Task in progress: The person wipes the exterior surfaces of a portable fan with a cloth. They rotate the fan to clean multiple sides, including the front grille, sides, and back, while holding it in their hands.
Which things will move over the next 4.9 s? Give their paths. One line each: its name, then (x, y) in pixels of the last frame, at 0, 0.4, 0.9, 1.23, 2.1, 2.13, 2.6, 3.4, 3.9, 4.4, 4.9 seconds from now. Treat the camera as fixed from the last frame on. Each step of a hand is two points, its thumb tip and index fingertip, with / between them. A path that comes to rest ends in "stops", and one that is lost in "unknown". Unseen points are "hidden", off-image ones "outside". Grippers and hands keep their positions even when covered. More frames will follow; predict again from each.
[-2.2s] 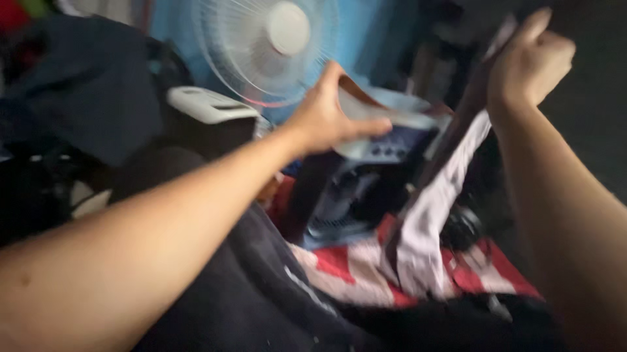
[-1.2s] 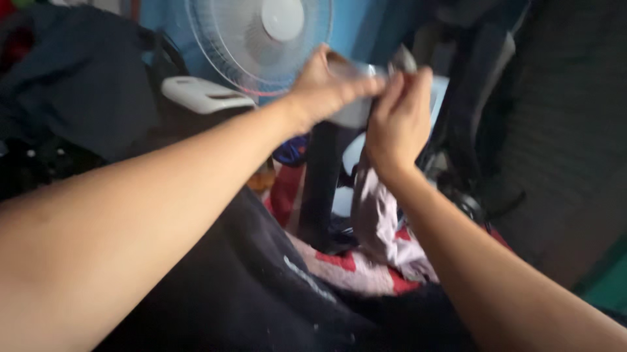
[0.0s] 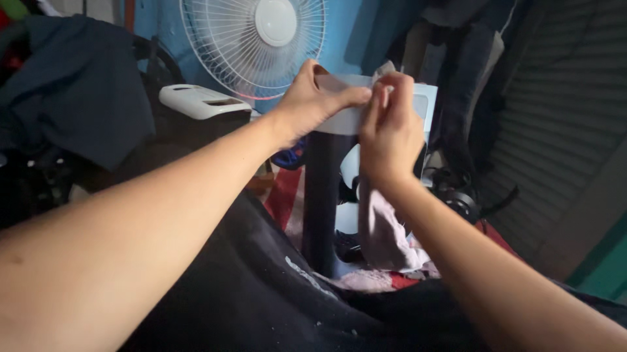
blue and white portable box fan: (358, 178) (357, 181) (363, 187) (377, 169) (362, 150) (352, 163) (370, 182) (363, 186) stops
pale pink cloth: (384, 215) (384, 240) (391, 231) (417, 197) (427, 188) (422, 196) (404, 223) (422, 232) (405, 234) (394, 240) (381, 246)
left hand: (369, 99)/(339, 73) (363, 93)/(339, 73) (353, 98)/(333, 80) (378, 92)/(356, 66) (397, 123)/(381, 9) (381, 137)/(359, 36) (348, 191)/(307, 121) (341, 173)/(309, 125) (344, 178)/(308, 124) (341, 180)/(305, 127) (338, 171)/(307, 124)
right hand: (390, 99)/(398, 90) (377, 123)/(380, 117) (390, 115)/(400, 92) (454, 52)/(456, 47) (380, 56)/(390, 64) (381, 72)/(393, 80) (343, 121)/(355, 128) (381, 127)/(378, 125) (363, 118)/(375, 121) (344, 120)/(355, 133) (358, 124)/(366, 132)

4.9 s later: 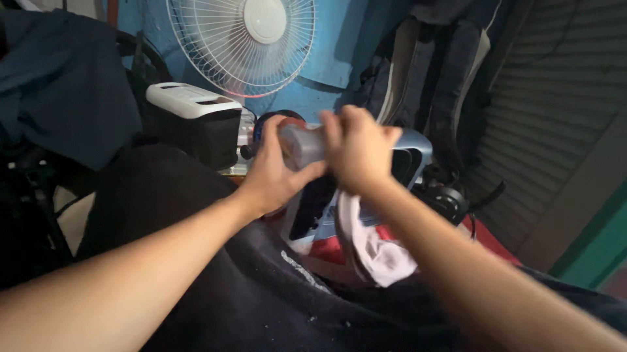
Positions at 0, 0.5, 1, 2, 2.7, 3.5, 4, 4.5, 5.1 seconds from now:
blue and white portable box fan: (348, 186) (350, 181) (348, 181) (344, 179) (360, 208) (371, 191) (373, 192) (376, 198) (369, 198)
pale pink cloth: (367, 240) (386, 225) (387, 223) (377, 226) (360, 276) (352, 280) (345, 272) (337, 286) (355, 211)
left hand: (326, 168)/(296, 122) (324, 165)/(298, 125) (318, 163)/(284, 120) (281, 131)/(289, 153) (289, 183)/(299, 185) (291, 160)/(296, 172) (296, 175)/(299, 177) (297, 176)/(302, 185) (297, 177)/(296, 184)
right hand: (345, 122)/(353, 130) (367, 123)/(376, 135) (380, 115)/(391, 124) (352, 124)/(363, 132) (372, 191)/(382, 200) (334, 207)/(331, 201) (327, 197)/(326, 198) (317, 203)/(315, 195) (323, 117)/(336, 116)

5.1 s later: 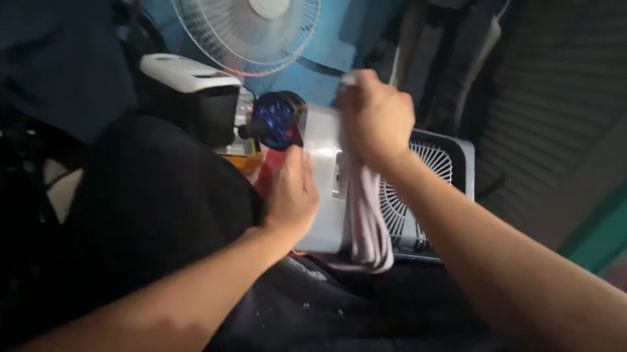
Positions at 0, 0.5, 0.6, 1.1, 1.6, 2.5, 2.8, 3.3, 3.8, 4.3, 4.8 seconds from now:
blue and white portable box fan: (382, 188) (387, 130) (379, 133) (371, 177) (365, 169) (369, 169) (374, 177) (383, 177) (379, 174) (378, 170) (378, 167)
pale pink cloth: (366, 200) (413, 164) (397, 170) (415, 193) (414, 182) (423, 185) (366, 190) (366, 192) (364, 193) (363, 185) (355, 201)
left hand: (309, 160)/(307, 168) (342, 132)/(342, 129) (344, 136)/(343, 133) (348, 104)/(340, 114) (323, 97)/(332, 124) (322, 99)/(334, 128) (321, 97)/(334, 120) (321, 96)/(331, 122) (317, 95)/(331, 121) (316, 94)/(330, 115) (293, 85)/(315, 106)
right hand: (342, 99)/(355, 98) (412, 43)/(417, 54) (398, 51)/(407, 51) (396, 108)/(407, 107) (428, 110)/(439, 131) (429, 109)/(444, 121) (347, 101)/(357, 99) (346, 94)/(356, 95) (349, 97)/(359, 96) (344, 95)/(353, 93) (335, 104)/(346, 110)

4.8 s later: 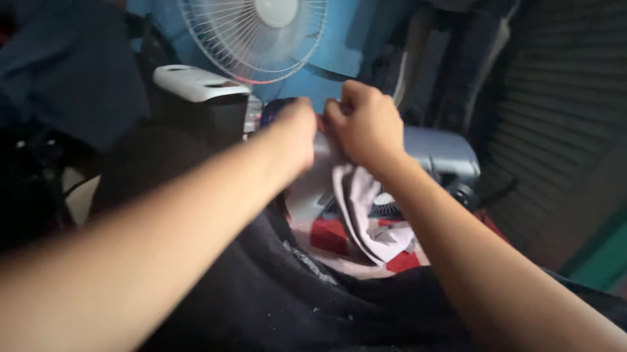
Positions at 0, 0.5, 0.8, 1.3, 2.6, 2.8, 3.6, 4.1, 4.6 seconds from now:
blue and white portable box fan: (382, 171) (378, 209) (365, 202) (386, 200) (389, 195) (397, 197) (387, 191) (381, 188) (375, 186)
pale pink cloth: (361, 205) (366, 278) (378, 268) (382, 240) (321, 246) (379, 236) (324, 184) (314, 186) (379, 264)
left hand: (298, 93)/(319, 113) (316, 183)/(334, 203) (305, 179)/(324, 193) (327, 185)/(335, 184) (304, 156)/(321, 163) (311, 163)/(325, 183) (298, 161)/(316, 183) (285, 161)/(306, 172) (277, 158)/(299, 161)
right hand: (338, 110)/(350, 116) (351, 172)/(360, 186) (384, 199)/(391, 217) (350, 144)/(361, 150) (319, 199)/(331, 192) (343, 123)/(356, 125) (318, 198)/(319, 187) (307, 207)/(304, 187) (300, 220)/(300, 201)

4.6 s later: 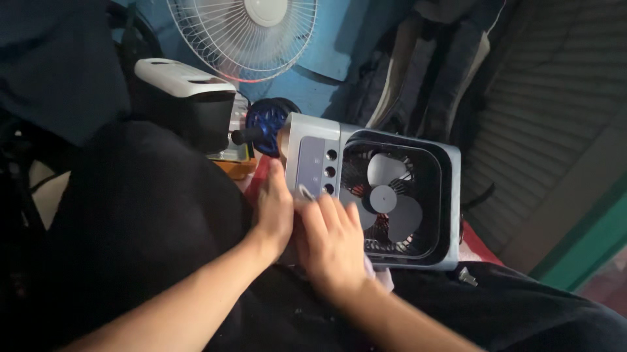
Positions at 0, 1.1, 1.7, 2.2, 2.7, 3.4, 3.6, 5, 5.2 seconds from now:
blue and white portable box fan: (370, 194) (377, 190) (396, 198) (394, 181) (374, 184) (362, 183) (362, 187) (369, 184) (367, 179)
pale pink cloth: (374, 272) (320, 179) (408, 203) (392, 203) (370, 204) (394, 198) (371, 211) (357, 200) (409, 196)
left hand: (274, 163)/(295, 166) (296, 161)/(307, 183) (348, 114)/(343, 141) (340, 103)/(345, 123) (321, 116)/(316, 123) (310, 113)/(317, 126) (318, 114)/(324, 128) (324, 109)/(330, 125) (325, 110)/(330, 128)
right hand: (297, 226)/(298, 207) (308, 189)/(313, 174) (409, 129)/(416, 125) (361, 106)/(372, 113) (342, 112)/(353, 115) (398, 120)/(408, 126) (366, 117)/(376, 126) (356, 116)/(370, 119) (412, 123)/(425, 143)

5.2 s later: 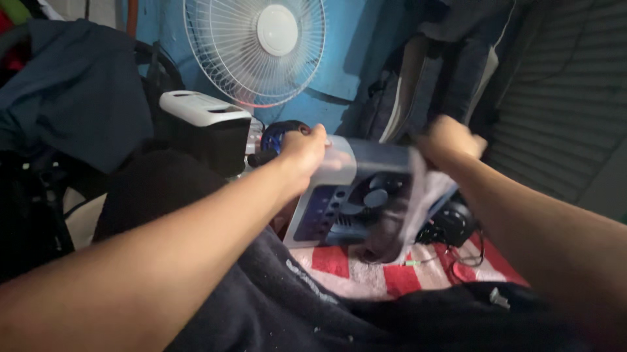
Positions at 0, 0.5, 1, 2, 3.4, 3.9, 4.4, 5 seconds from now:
blue and white portable box fan: (367, 191) (369, 192) (369, 190) (349, 163) (356, 161) (357, 170) (349, 172) (350, 169)
pale pink cloth: (411, 205) (426, 216) (427, 219) (433, 199) (438, 196) (421, 206) (411, 205) (401, 221)
left hand: (321, 129)/(328, 145) (322, 127)/(330, 145) (321, 129)/(324, 143) (395, 127)/(359, 57) (415, 140)/(395, 65) (400, 155)/(382, 83) (398, 149)/(373, 65) (375, 149)/(346, 75)
right hand: (407, 134)/(422, 152) (422, 142)/(436, 153) (435, 138)/(446, 135) (402, 81)/(419, 80) (411, 54)/(419, 57) (399, 60)/(404, 71) (364, 35)/(370, 52) (389, 63)/(402, 74)

